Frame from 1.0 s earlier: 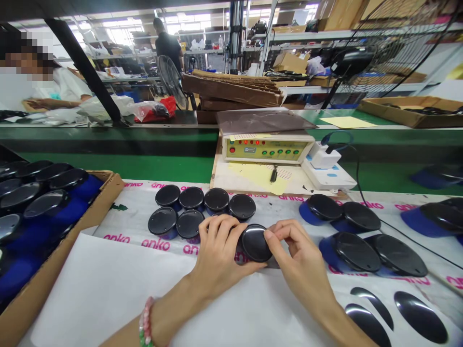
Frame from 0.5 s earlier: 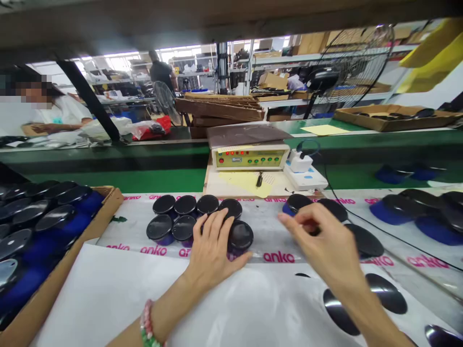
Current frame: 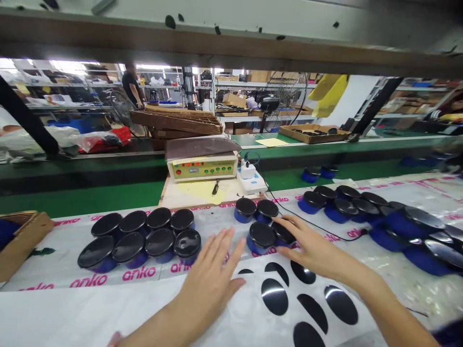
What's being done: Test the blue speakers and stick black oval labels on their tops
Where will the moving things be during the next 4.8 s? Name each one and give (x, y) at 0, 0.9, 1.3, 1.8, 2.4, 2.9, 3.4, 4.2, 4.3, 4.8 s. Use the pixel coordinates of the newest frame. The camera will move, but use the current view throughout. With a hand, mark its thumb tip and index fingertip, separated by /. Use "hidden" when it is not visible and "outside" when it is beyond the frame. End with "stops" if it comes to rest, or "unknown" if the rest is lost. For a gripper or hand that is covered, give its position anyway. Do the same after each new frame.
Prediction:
blue speaker with black top: (284, 232) (208, 214) (205, 219) stops
black oval label: hidden (276, 296) (269, 295) (266, 303) (218, 207) (209, 217) (209, 218) (210, 216) (209, 216) (205, 215)
left hand: (235, 268)/(243, 237) (263, 268)/(259, 231) (234, 315)/(245, 279) (234, 334)/(241, 274) (208, 232)/(204, 210) (209, 230)/(203, 211) (209, 230)/(204, 211) (209, 230)/(205, 213) (208, 230)/(204, 212) (274, 330)/(277, 312)
right hand: (282, 243)/(273, 219) (202, 224)/(192, 210) (266, 284)/(248, 283) (278, 299)/(263, 312) (226, 199)/(227, 204) (214, 207)/(218, 216) (214, 209)/(219, 218) (204, 214)/(209, 210) (210, 206)/(206, 208) (271, 249)/(266, 240)

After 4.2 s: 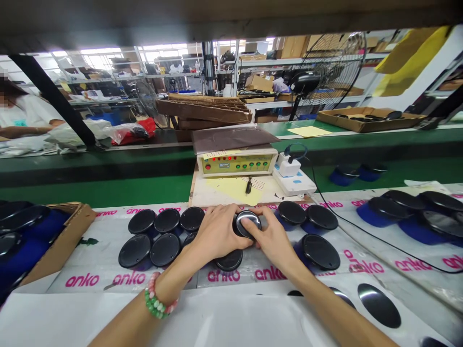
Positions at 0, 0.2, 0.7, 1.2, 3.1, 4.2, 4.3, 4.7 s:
blue speaker with black top: (318, 254) (318, 254) (318, 254) (350, 262) hidden (346, 257) stops
black oval label: hidden hidden hidden (349, 314) (321, 285) (261, 251) stops
left hand: (250, 239)/(243, 217) (249, 239)/(242, 217) outside outside/(336, 335) outside/(318, 314) outside/(315, 306) stops
right hand: (244, 220)/(248, 215) (252, 212)/(244, 212) (344, 280)/(329, 262) (332, 252)/(325, 230) (344, 284)/(357, 286) (269, 240)/(280, 252) stops

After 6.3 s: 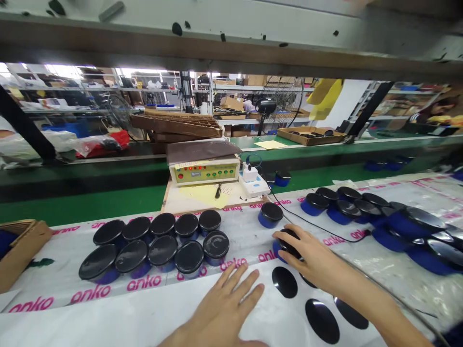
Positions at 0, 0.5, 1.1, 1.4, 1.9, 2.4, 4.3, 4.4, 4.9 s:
blue speaker with black top: (288, 246) (289, 251) (289, 251) (272, 228) (265, 229) stops
blue speaker with black top: (271, 215) (254, 223) (233, 215) stops
blue speaker with black top: hidden hidden hidden hidden (274, 176) (374, 249) hidden hidden hidden
white backing sheet: (119, 323) (119, 323) (119, 323) (119, 323) hidden hidden (180, 324) outside hidden
left hand: outside/(266, 287) (256, 322)/(264, 287) (254, 310)/(263, 286) (256, 307)/(263, 287) unknown
right hand: (280, 250)/(272, 239) (247, 219)/(241, 216) (259, 237)/(253, 212) (273, 241)/(263, 221) (270, 177)/(271, 171) (353, 242)/(369, 235) unknown

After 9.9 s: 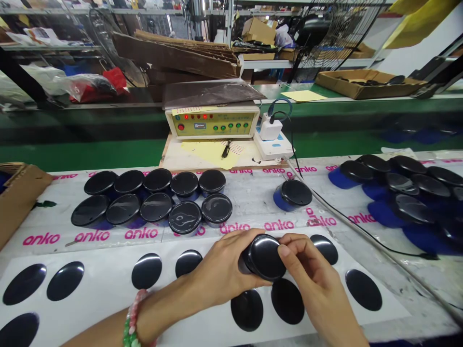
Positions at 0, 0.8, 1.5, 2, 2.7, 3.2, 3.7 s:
blue speaker with black top: (293, 196) (292, 195) (268, 219) (249, 219) stops
blue speaker with black top: (263, 259) (265, 259) (242, 181) (239, 178) stops
black oval label: (268, 256) (266, 256) (243, 176) (239, 174) stops
black oval label: (247, 308) (247, 308) (247, 308) (239, 309) (266, 213) (249, 213) (248, 212)
left hand: (274, 285)/(272, 238) (265, 282)/(285, 250) (241, 184)/(250, 154) (212, 283)/(227, 273) (258, 245)/(242, 198) (255, 238)/(240, 204) (255, 236)/(241, 206)
right hand: (282, 244)/(285, 258) (294, 208)/(289, 185) (258, 215)/(253, 204) (243, 303)/(231, 300) (282, 199)/(286, 216) (262, 202)/(266, 217) (262, 205)/(266, 215)

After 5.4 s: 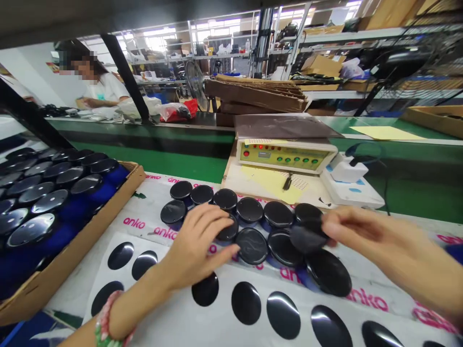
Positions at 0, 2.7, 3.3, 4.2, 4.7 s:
black oval label: hidden (289, 255) (225, 224) stops
left hand: (236, 247)/(237, 228) (228, 273)/(222, 260) (226, 239)/(214, 212) (224, 235)/(217, 211) (226, 242)/(231, 221)

